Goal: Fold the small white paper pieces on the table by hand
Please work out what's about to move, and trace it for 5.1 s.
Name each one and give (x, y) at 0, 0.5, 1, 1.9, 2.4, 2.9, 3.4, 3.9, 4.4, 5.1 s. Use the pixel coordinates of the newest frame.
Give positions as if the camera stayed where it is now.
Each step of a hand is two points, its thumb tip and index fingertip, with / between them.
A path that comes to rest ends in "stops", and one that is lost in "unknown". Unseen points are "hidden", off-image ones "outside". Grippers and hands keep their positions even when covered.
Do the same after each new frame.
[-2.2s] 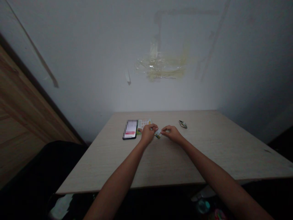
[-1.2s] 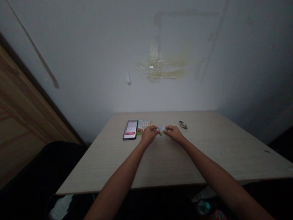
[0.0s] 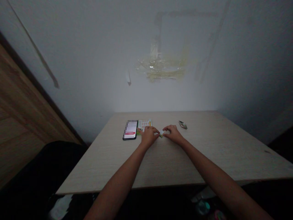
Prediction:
right hand: (164, 135)/(163, 131) (164, 134)/(163, 133) (165, 133)/(164, 133) (165, 133)/(164, 132) (165, 133)/(163, 131) (167, 135)/(162, 135) (167, 137)/(163, 137) stops

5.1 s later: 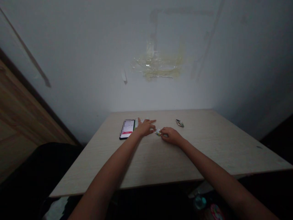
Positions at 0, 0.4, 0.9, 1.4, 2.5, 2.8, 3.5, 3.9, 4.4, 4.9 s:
left hand: (154, 132)/(156, 131) (154, 132)/(156, 131) (155, 135)/(157, 134) (156, 137)/(158, 134) (154, 134)/(154, 132) (154, 135)/(155, 133) (157, 138)/(158, 136) (157, 136)/(157, 135) (155, 133)/(155, 134) (155, 132)/(155, 134)

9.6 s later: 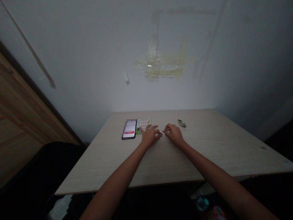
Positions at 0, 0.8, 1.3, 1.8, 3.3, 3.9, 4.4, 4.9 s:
right hand: (164, 132)/(165, 130) (164, 131)/(165, 129) (164, 132)/(165, 131) (164, 133)/(164, 132) (163, 136)/(165, 136) stops

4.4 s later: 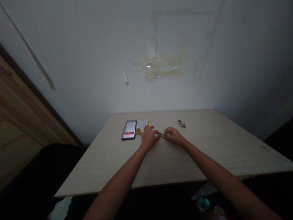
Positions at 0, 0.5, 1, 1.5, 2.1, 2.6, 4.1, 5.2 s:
left hand: (161, 136)/(160, 134) (161, 136)/(160, 134) (161, 134)/(159, 134) (161, 135)/(160, 134) (161, 135)/(160, 134) (161, 136)/(161, 134) (159, 132)/(158, 127) (158, 134)/(159, 135)
right hand: (163, 137)/(165, 137) (163, 136)/(166, 135) (163, 138)/(165, 136) (164, 134)/(165, 134) (164, 130)/(165, 130) (164, 134)/(165, 131) (165, 131)/(167, 131) (162, 136)/(160, 134)

